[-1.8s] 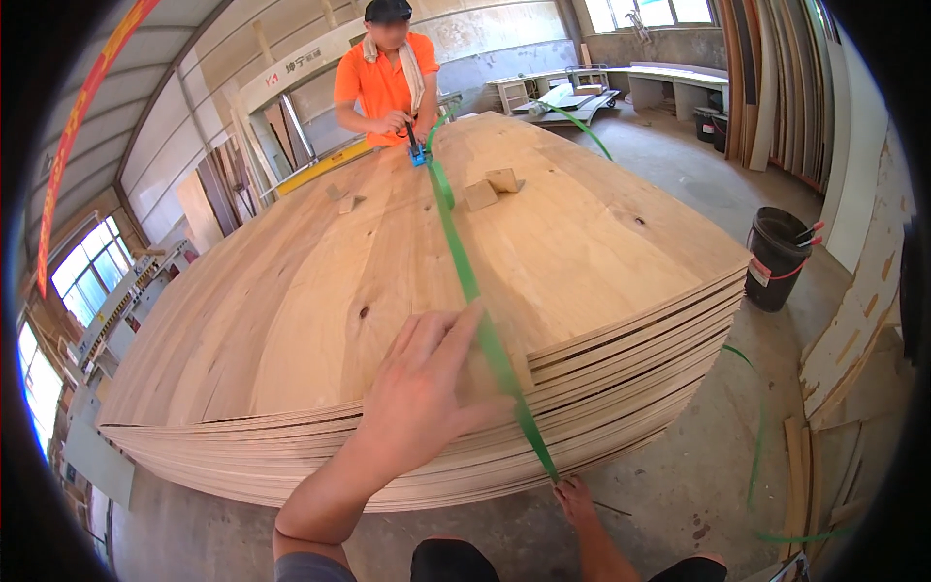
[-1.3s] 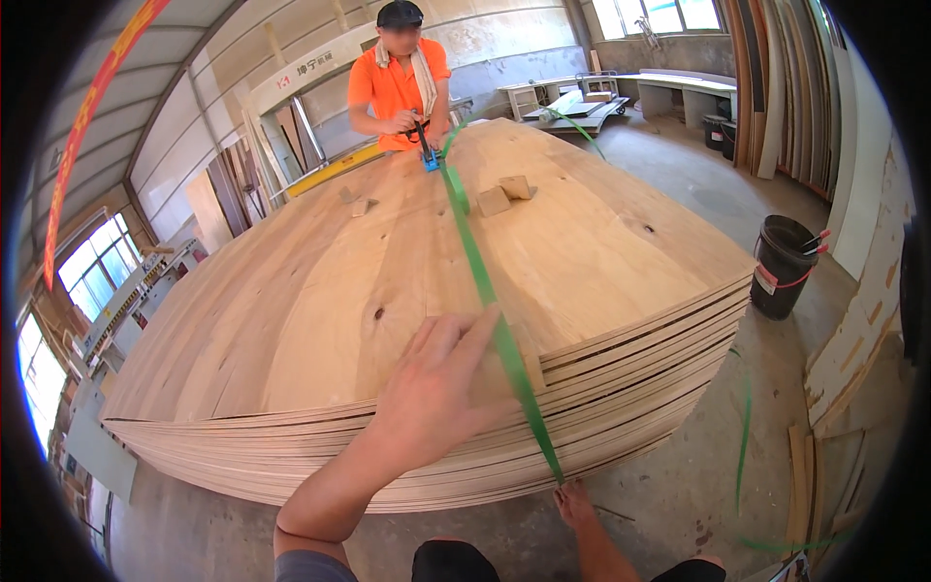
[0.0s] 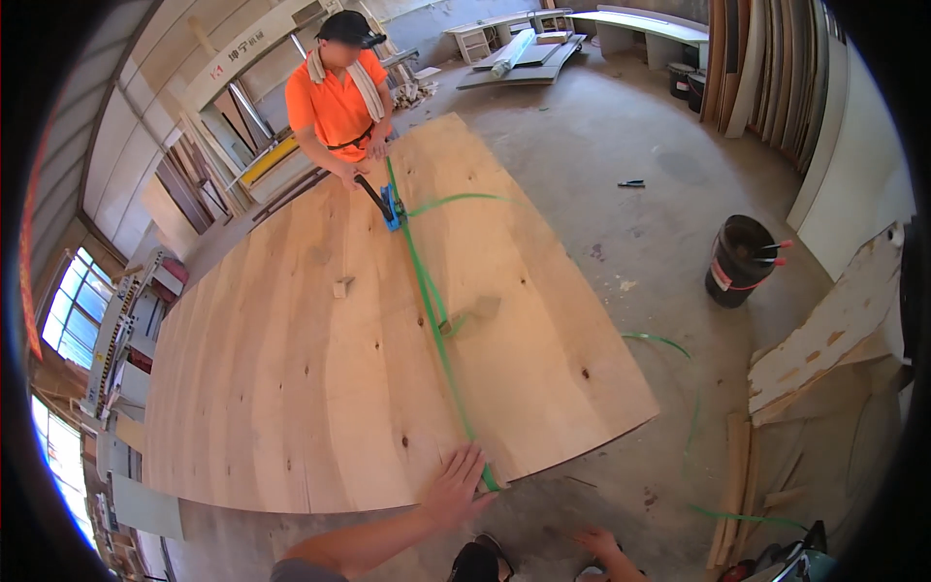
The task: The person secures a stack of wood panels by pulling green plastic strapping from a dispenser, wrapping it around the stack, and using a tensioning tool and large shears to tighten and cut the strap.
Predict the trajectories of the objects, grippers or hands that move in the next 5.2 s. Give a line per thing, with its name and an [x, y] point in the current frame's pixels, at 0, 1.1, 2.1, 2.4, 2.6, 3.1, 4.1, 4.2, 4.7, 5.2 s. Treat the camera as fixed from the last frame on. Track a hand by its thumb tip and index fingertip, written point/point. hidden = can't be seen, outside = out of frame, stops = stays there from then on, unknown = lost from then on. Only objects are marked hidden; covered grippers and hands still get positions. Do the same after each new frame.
green plastic strap: [441, 342] [505, 479] stops
left hand: [496, 492]/[481, 452] [502, 456]/[495, 412] [826, 516]/[822, 516] [812, 537]/[813, 539] [803, 538]/[804, 540] [821, 527]/[813, 535] [817, 528]/[815, 526] [812, 535]/[812, 532] [805, 535]/[806, 536] [823, 523]/[822, 525]
right hand: [581, 533]/[581, 534] outside unknown

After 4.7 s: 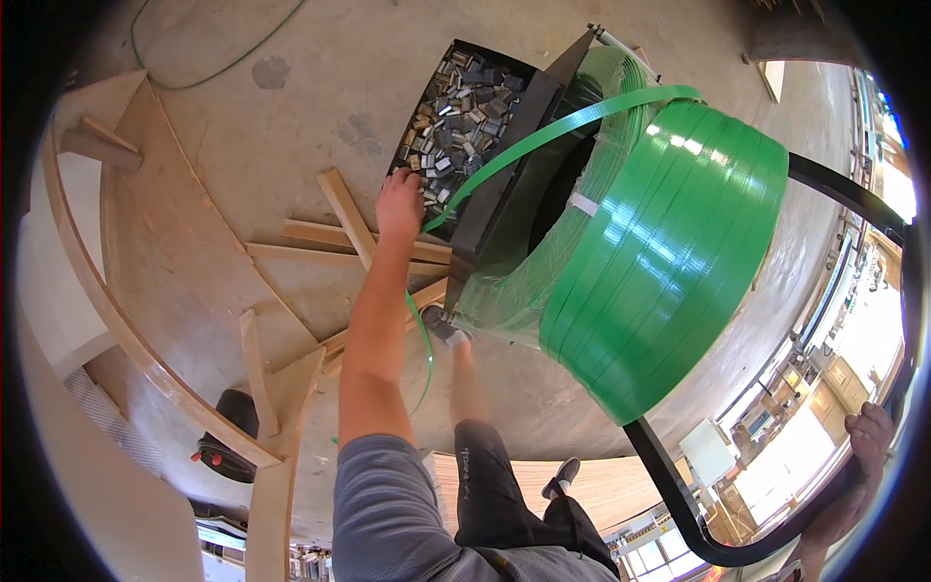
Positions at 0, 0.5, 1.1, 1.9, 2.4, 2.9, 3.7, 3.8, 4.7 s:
small metal strapping clips: [398, 178] [389, 181] [399, 175] [399, 184] [403, 191] [396, 307] outside outside outside
left hand: [417, 193]/[418, 182] [386, 174]/[390, 170] [414, 172]/[410, 164] [401, 170]/[409, 169] [379, 180]/[408, 174] [433, 186]/[431, 176] outside/[417, 580] outside outside

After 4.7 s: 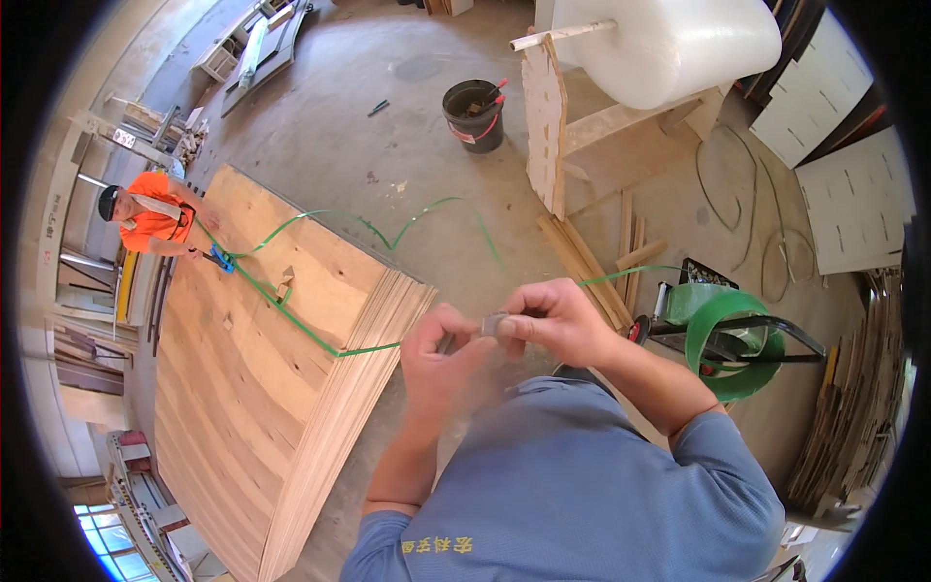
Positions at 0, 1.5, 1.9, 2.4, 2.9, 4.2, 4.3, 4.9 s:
small metal strapping clips: [489, 327] [528, 291] [464, 360] [329, 495] [296, 491] [269, 468] [268, 443] [255, 426]
left hand: [497, 339]/[479, 326] [516, 278]/[526, 282] [451, 356]/[463, 343] [317, 501]/[313, 470] [294, 494]/[294, 489] [263, 463]/[267, 460] [262, 440]/[267, 436] [258, 431]/[256, 423]
right hand: [505, 327]/[506, 333] [741, 250]/[741, 257] [641, 282]/[643, 272] [458, 411]/[453, 403] [372, 414]/[372, 414] [281, 454]/[285, 445] [274, 454]/[280, 450] [254, 429]/[257, 428]

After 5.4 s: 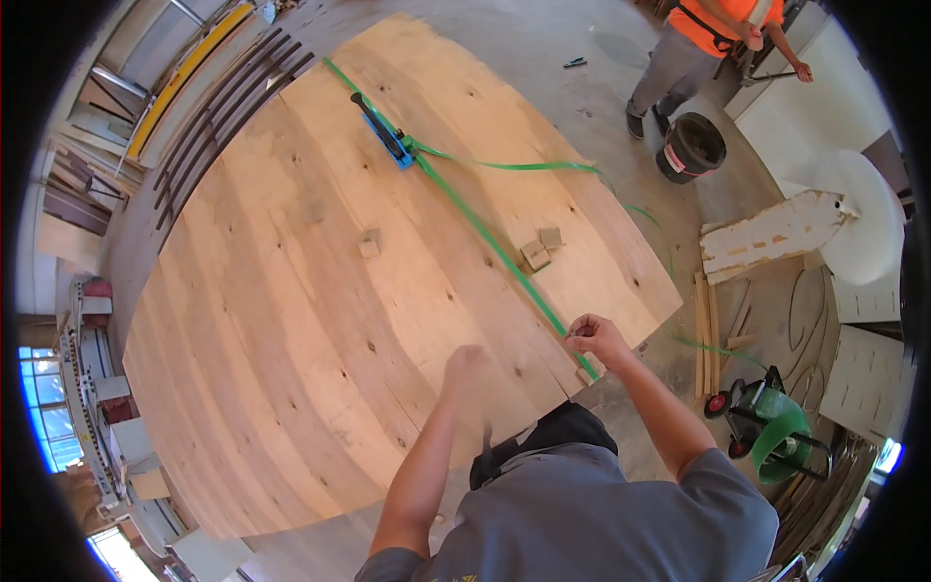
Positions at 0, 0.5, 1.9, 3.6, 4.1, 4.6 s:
green plastic strap: [495, 247] [495, 247] [455, 199] [450, 192] [446, 188] [443, 186]
small metal strapping clips: [572, 333] [533, 245] hidden hidden hidden hidden
left hand: [481, 355]/[478, 348] [451, 221]/[442, 227] [440, 171]/[436, 171] [391, 167]/[389, 169] [367, 150]/[376, 145] [377, 146]/[381, 144]
right hand: [571, 342]/[570, 331] [533, 245]/[531, 242] [442, 165]/[447, 171] [431, 169]/[439, 172] stops

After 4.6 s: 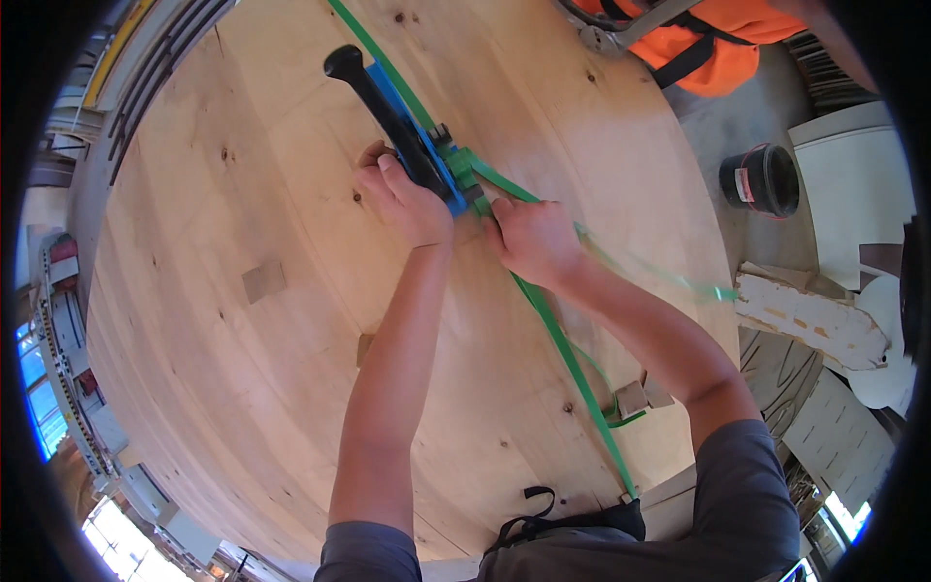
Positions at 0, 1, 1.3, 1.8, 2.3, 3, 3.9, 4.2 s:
green plastic strap: [531, 294] [531, 284] [529, 289] [545, 327] [549, 329] [555, 334] stops
left hand: [383, 157]/[389, 145] [474, 225]/[467, 221] [483, 218]/[482, 221] [507, 245]/[479, 224] [519, 247]/[497, 236] [525, 258]/[524, 265] [531, 280]/[523, 263] [534, 280]/[538, 270]
right hand: [491, 220]/[506, 222] [537, 250]/[542, 251] [551, 289]/[555, 290] [603, 373]/[614, 368] [629, 386]/[635, 380] [595, 393]/[600, 386] [534, 233]/[529, 223] [530, 240]/[528, 235]

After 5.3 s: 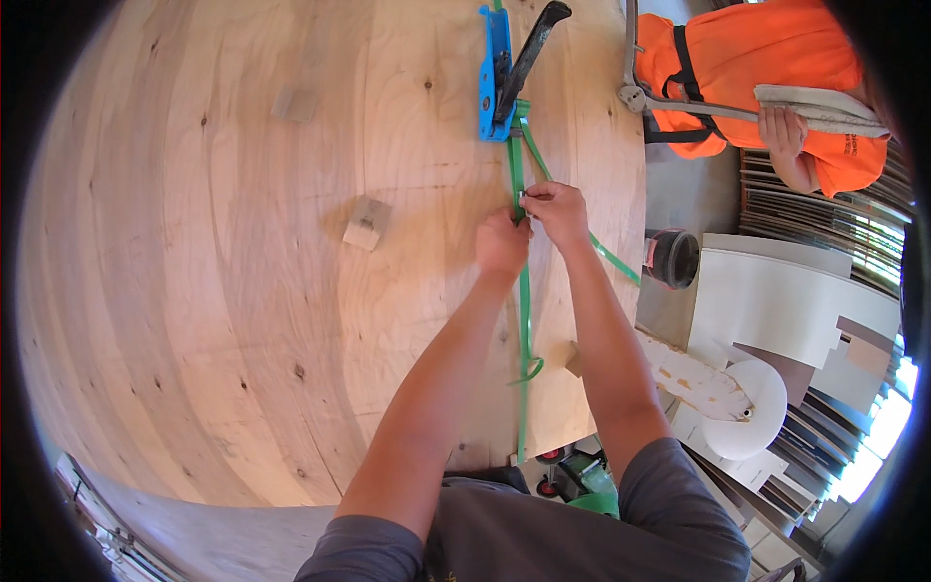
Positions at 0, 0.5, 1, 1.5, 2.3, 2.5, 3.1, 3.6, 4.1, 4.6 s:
green plastic strap: [524, 276] [527, 285] [527, 288] [525, 287] [524, 287] [524, 275] [503, 231] [495, 205] [494, 196] [490, 198]
small metal strapping clips: [522, 196] [518, 201] [526, 204] [518, 200] [521, 197] [521, 200] [496, 198] [493, 180] stops
left hand: [525, 219]/[523, 224] [524, 218]/[518, 223] [530, 221]/[522, 225] [528, 215]/[522, 220] [526, 218]/[517, 222] [514, 207]/[510, 204] [507, 203]/[495, 210] [499, 185]/[491, 191] [496, 177]/[488, 185] [492, 177]/[482, 187]
right hand: [524, 202]/[526, 197] [521, 203]/[526, 198] [530, 200]/[533, 202] [521, 199]/[526, 204] [524, 196]/[524, 204] [525, 198]/[528, 200] [512, 219]/[510, 221] [499, 228]/[502, 232] [496, 220]/[496, 217] [490, 222]/[489, 216]

